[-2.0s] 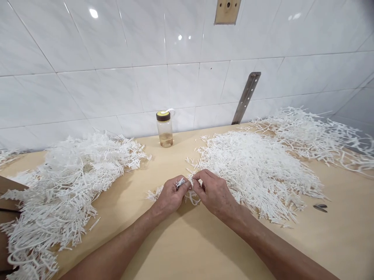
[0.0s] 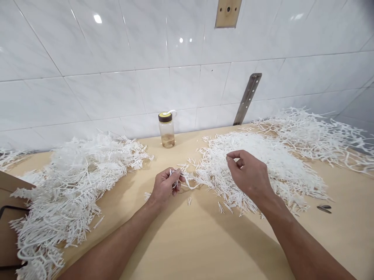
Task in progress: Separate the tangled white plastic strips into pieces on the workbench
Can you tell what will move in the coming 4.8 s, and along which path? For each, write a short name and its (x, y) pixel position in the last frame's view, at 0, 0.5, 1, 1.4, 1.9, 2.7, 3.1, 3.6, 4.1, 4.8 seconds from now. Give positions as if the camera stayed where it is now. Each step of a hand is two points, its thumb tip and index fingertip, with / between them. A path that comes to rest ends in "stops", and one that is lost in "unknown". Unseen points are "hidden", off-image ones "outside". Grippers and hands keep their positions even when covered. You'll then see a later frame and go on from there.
small tangled bunch of white plastic strips: (183, 177) (181, 172) (187, 173) (184, 172) (175, 162) (179, 163) (185, 160) (186, 163) (187, 164) (188, 169)
left hand: (182, 169)/(182, 180) (177, 166)/(177, 168) (185, 171)/(180, 175) (193, 179)/(187, 184) (176, 164)/(172, 171) (183, 165)/(179, 174) (186, 169)/(181, 178) (191, 175)/(184, 181) (189, 177)/(187, 184) (188, 180)/(189, 185)
right hand: (228, 159)/(228, 158) (198, 188)/(196, 192) (194, 183)/(191, 183) (198, 183)/(193, 172) (190, 191)/(184, 189) (190, 199)/(180, 190) (205, 180)/(198, 174) (202, 179)/(195, 177) (199, 172)/(196, 170) (195, 174)/(196, 185)

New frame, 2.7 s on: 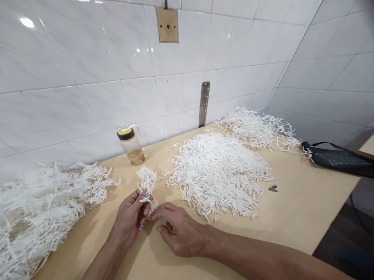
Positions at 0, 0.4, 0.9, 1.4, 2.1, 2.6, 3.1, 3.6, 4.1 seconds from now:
small tangled bunch of white plastic strips: (147, 187) (153, 181) (155, 184) (156, 186) (158, 191) (156, 191) (158, 186) (159, 186) (157, 189)
left hand: (150, 190)/(149, 199) (155, 193)/(152, 204) (161, 198)/(156, 206) (160, 201)/(160, 209) (160, 205)/(161, 209) (161, 209)/(160, 213) (159, 204)/(158, 209) (163, 205)/(158, 215) (161, 203)/(161, 210)
right hand: (164, 228)/(151, 222) (176, 200)/(167, 196) (174, 199)/(167, 198) (169, 193)/(167, 190) (165, 197)/(169, 208) (164, 207)/(162, 203) (162, 196)/(162, 202) (171, 199)/(166, 200) (167, 199)/(167, 200)

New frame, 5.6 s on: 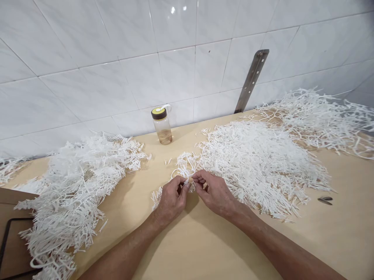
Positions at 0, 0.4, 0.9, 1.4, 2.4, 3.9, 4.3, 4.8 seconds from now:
left hand: (189, 185)/(188, 188) (190, 185)/(190, 188) (189, 185)/(184, 192) (189, 182)/(186, 189) (191, 185)/(187, 190) (186, 191)/(189, 196) (187, 182)/(186, 192) (187, 180)/(188, 191)
right hand: (198, 185)/(192, 182) (198, 183)/(194, 182) (198, 178)/(194, 182) (205, 170)/(201, 171) (194, 185)/(192, 187) (193, 192)/(194, 197) (211, 169)/(213, 170) (225, 162)/(220, 157)

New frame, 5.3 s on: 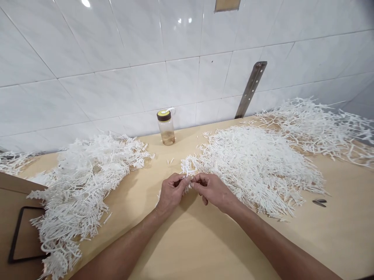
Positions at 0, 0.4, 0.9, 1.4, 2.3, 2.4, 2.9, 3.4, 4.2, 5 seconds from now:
small tangled bunch of white plastic strips: (189, 169) (189, 169) (189, 169) (191, 169) (196, 172) (193, 169) (190, 171) (190, 170) (190, 171) (189, 176)
left hand: (190, 178)/(190, 184) (190, 178)/(190, 179) (189, 177)/(189, 182) (192, 179)/(192, 179) (193, 186)/(192, 189) (192, 182)/(191, 186) (190, 177)/(190, 179) (191, 180)/(190, 181) (188, 184)/(188, 186) (188, 177)/(187, 181)
right hand: (191, 183)/(192, 188) (194, 184)/(193, 186) (193, 179)/(194, 185) (192, 182)/(193, 184) (199, 184)/(201, 183) (201, 181)/(202, 179) (214, 164)/(213, 167) (195, 183)/(192, 187) (192, 187)/(193, 191) (194, 186)/(193, 187)

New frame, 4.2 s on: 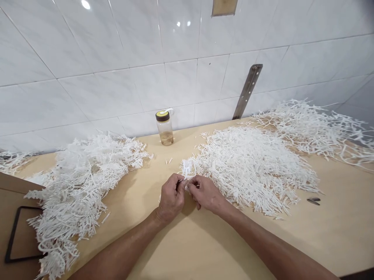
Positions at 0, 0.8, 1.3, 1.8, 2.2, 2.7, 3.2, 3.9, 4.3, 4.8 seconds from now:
small tangled bunch of white plastic strips: (188, 170) (187, 175) (185, 178) (185, 178) (181, 184) (180, 184) (184, 183) (185, 185) (188, 184) (184, 188)
left hand: (186, 183)/(186, 185) (186, 176)/(185, 180) (184, 174)/(182, 180) (185, 175)/(183, 181) (182, 172)/(178, 178) (181, 172)/(180, 178) (184, 174)/(183, 167) (189, 178)/(184, 189) (187, 178)/(187, 186) (185, 173)/(185, 182)
right hand: (190, 187)/(191, 190) (192, 185)/(191, 186) (189, 185)/(189, 188) (190, 184)/(189, 188) (186, 191)/(183, 198) (200, 169)/(200, 171) (215, 160)/(214, 160) (194, 176)/(198, 180) (195, 172)/(199, 176) (192, 182)/(191, 183)

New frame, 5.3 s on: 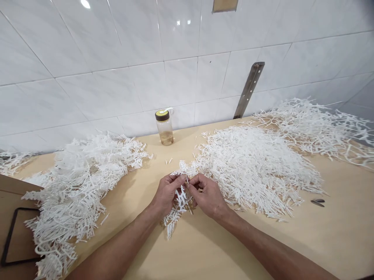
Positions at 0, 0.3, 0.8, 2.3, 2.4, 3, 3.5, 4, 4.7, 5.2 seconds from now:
small tangled bunch of white plastic strips: (182, 196) (182, 194) (187, 193) (175, 202) (175, 202) (176, 205) (182, 196) (180, 197) (182, 193) (183, 194)
left hand: (186, 176)/(186, 181) (185, 174)/(180, 181) (181, 173)/(175, 173) (185, 173)/(186, 179) (186, 173)/(187, 181) (191, 177)/(193, 184) (191, 187)/(187, 192) (193, 185)/(192, 188) (195, 183)/(192, 187) (198, 185)/(192, 191)
right hand: (188, 185)/(191, 189) (187, 184)/(190, 188) (198, 175)/(200, 178) (195, 178)/(194, 175) (195, 179)/(193, 175) (192, 183)/(188, 180) (193, 182)/(194, 187) (194, 181)/(196, 188) (196, 182)/(196, 186) (197, 183)/(197, 185)

